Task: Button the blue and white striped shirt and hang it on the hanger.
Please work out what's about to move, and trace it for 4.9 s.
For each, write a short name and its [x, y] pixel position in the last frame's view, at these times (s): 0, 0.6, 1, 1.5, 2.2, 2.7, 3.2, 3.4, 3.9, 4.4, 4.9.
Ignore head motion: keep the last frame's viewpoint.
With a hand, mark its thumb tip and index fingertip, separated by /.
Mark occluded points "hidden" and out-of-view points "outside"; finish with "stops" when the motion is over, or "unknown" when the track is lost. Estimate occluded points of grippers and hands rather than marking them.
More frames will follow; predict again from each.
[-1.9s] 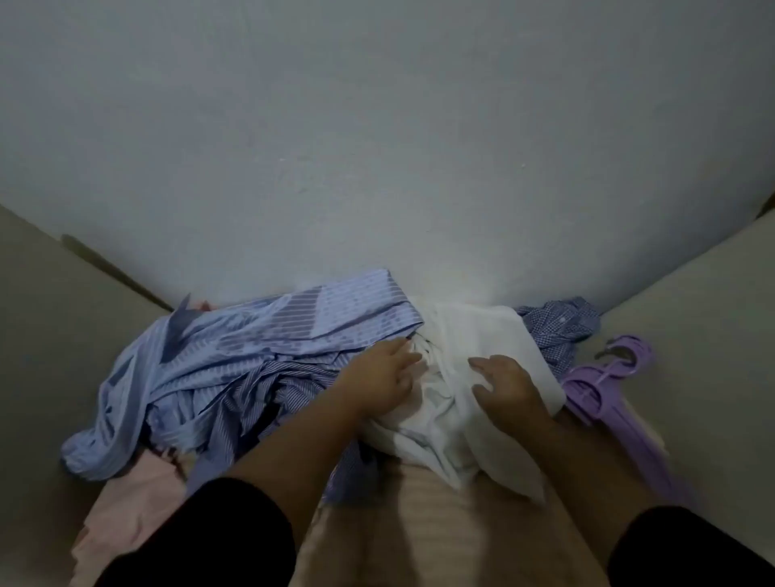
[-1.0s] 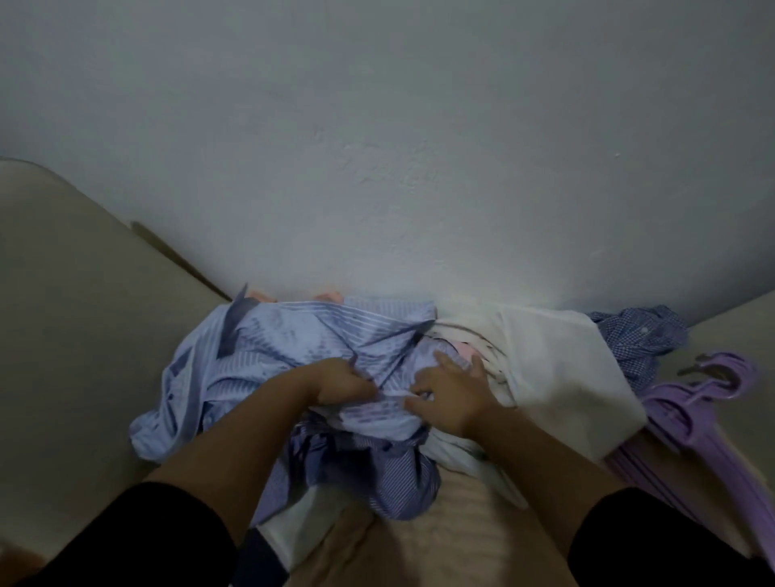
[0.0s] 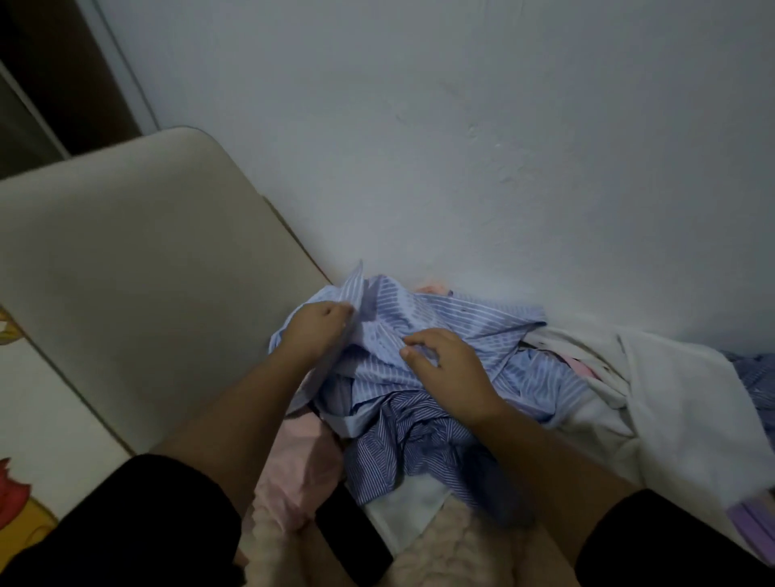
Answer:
light blue and white striped shirt: [394, 345] [492, 351] [713, 469] outside hidden hidden hidden outside [575, 500] [557, 504] [549, 528]
left hand: [345, 304]/[347, 328] [552, 183]/[577, 142] outside unknown
right hand: [403, 345]/[400, 335] [544, 258]/[554, 209] outside unknown

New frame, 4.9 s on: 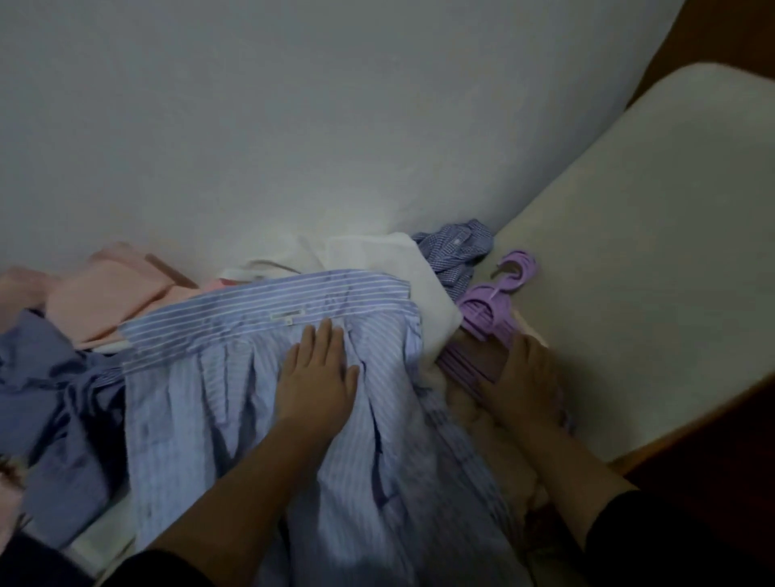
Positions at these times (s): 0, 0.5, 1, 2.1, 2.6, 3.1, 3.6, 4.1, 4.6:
light blue and white striped shirt: [321, 442] [324, 450] [324, 450] [324, 450] [343, 452] [342, 456] [322, 444] [335, 442] [341, 441]
purple plastic hanger: [488, 317] [489, 318] [509, 319] [471, 341] [370, 350] [375, 352] [299, 353] stops
left hand: [355, 358]/[333, 319] [354, 362]/[335, 323] [351, 360]/[336, 324] [273, 393]/[259, 342] [181, 410]/[165, 362] [185, 361]/[184, 313] [204, 422]/[205, 373] [278, 414]/[257, 330] [268, 416]/[271, 324]
right hand: [477, 389]/[515, 346] [467, 391]/[519, 346] [513, 402]/[554, 356] [455, 441]/[543, 358] [414, 429]/[428, 340] [427, 417]/[426, 327] [347, 408]/[350, 319] [361, 366]/[384, 333] [396, 349]/[395, 343]

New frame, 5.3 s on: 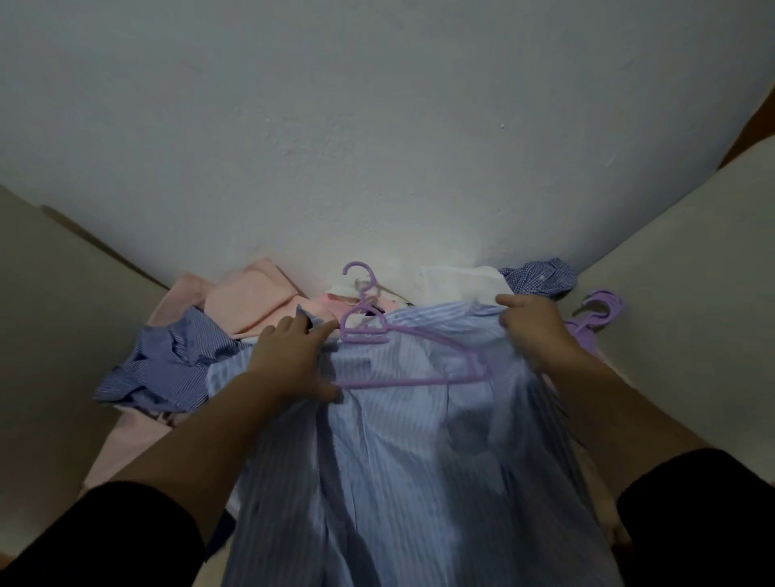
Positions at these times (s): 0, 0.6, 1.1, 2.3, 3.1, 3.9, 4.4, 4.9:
light blue and white striped shirt: [400, 448] [395, 458] [391, 474] stops
left hand: [346, 395]/[337, 315] [356, 409]/[360, 379] [380, 423]/[371, 395] [362, 383]/[361, 371] [376, 385]/[372, 372] [379, 390]/[385, 374] [372, 383]/[375, 361] [377, 379]/[355, 377]
right hand: [508, 315]/[499, 297] [432, 425]/[425, 403] [393, 427]/[381, 419] [394, 372]/[395, 375] [393, 383]/[388, 388] [393, 377]/[392, 384] [389, 380]/[386, 376] [391, 378]/[386, 386]

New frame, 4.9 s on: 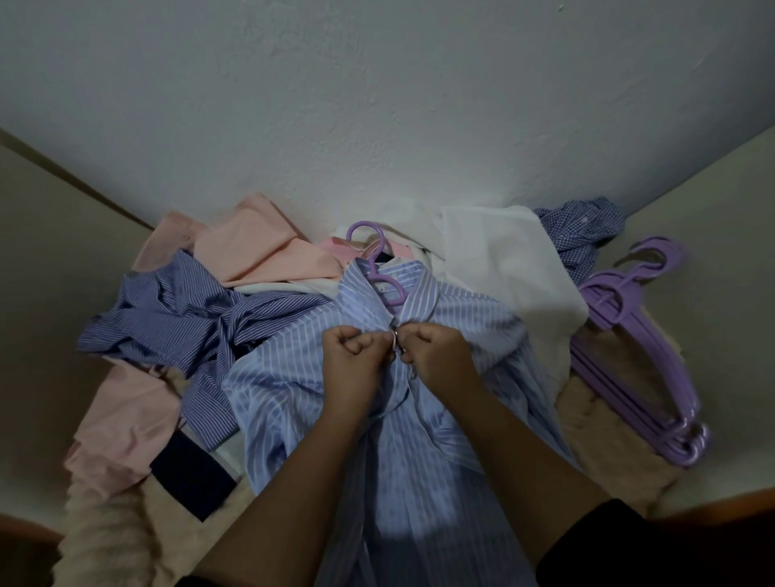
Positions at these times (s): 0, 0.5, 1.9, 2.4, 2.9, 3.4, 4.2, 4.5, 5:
light blue and white striped shirt: [400, 430] [397, 432] [397, 432] [407, 441] [413, 455] [408, 451] [408, 450] [408, 454] [412, 455]
left hand: [386, 336]/[361, 333] [392, 334]/[402, 334] [398, 332]/[399, 347] [403, 408]/[393, 403] [406, 420]/[394, 401] [383, 415]/[393, 423] [392, 393]/[396, 417] [401, 388]/[411, 400] [401, 387]/[408, 400]
right hand: [402, 334]/[397, 344] [409, 327]/[402, 345] [408, 334]/[399, 342] [414, 403]/[417, 385] [424, 411]/[418, 391] [405, 397]/[412, 411] [407, 393]/[415, 410] [420, 389]/[420, 405] [417, 385]/[411, 394]

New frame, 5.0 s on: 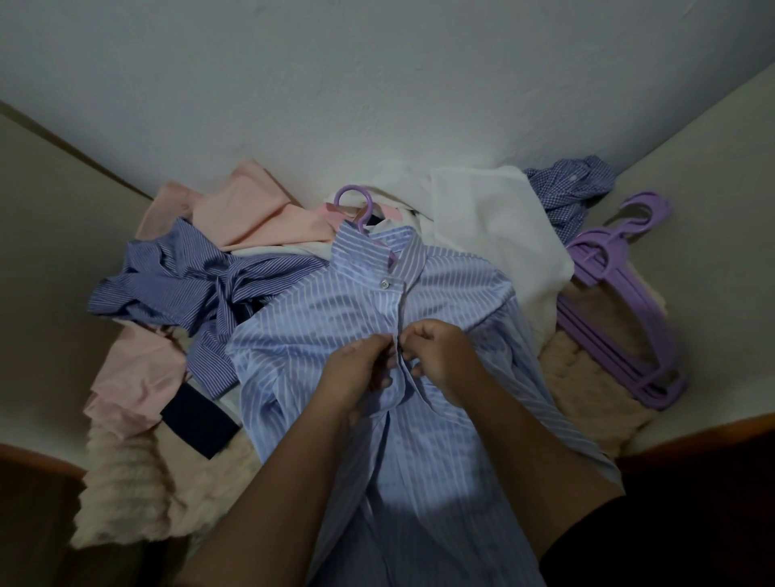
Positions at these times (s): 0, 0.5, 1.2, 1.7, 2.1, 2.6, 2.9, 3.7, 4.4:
light blue and white striped shirt: [400, 399] [397, 399] [395, 400] [397, 396] [390, 391] [367, 367] [335, 318] [337, 338] [339, 342]
purple plastic hanger: [367, 225] [367, 225] [367, 225] [367, 225] [367, 225] [359, 204] [321, 123] [317, 176] [317, 176]
left hand: [390, 338]/[396, 350] [394, 336]/[396, 346] [400, 336]/[397, 345] [386, 332]/[391, 337] [352, 313]/[332, 293] [304, 273]/[287, 280] [264, 202]/[239, 186] [327, 310]/[337, 324] [330, 309]/[347, 313]
right hand: [404, 336]/[398, 344] [401, 322]/[397, 341] [396, 319]/[410, 311] [401, 328]/[406, 308] [395, 317]/[412, 289] [391, 258]/[406, 242] [351, 191]/[371, 170] [352, 306]/[357, 318] [349, 302]/[345, 319]

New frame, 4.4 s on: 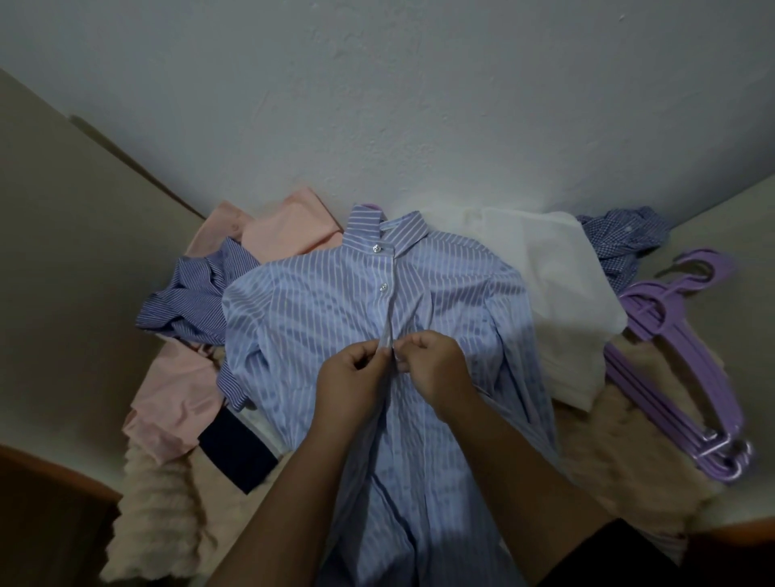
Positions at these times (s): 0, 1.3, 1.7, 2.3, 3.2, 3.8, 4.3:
light blue and white striped shirt: [390, 381] [391, 383] [392, 389] [400, 403] [396, 396] stops
left hand: [384, 347]/[402, 352] [391, 350]/[391, 362] [388, 368]/[387, 375] [411, 463]/[397, 432] [389, 414]/[390, 435] [385, 408]/[395, 429] [400, 417]/[407, 430]
right hand: [400, 339]/[396, 357] [400, 339]/[393, 328] [410, 350]/[406, 329] [425, 454]/[434, 428] [405, 405]/[423, 392] [403, 405]/[414, 406] [409, 408]/[391, 388]

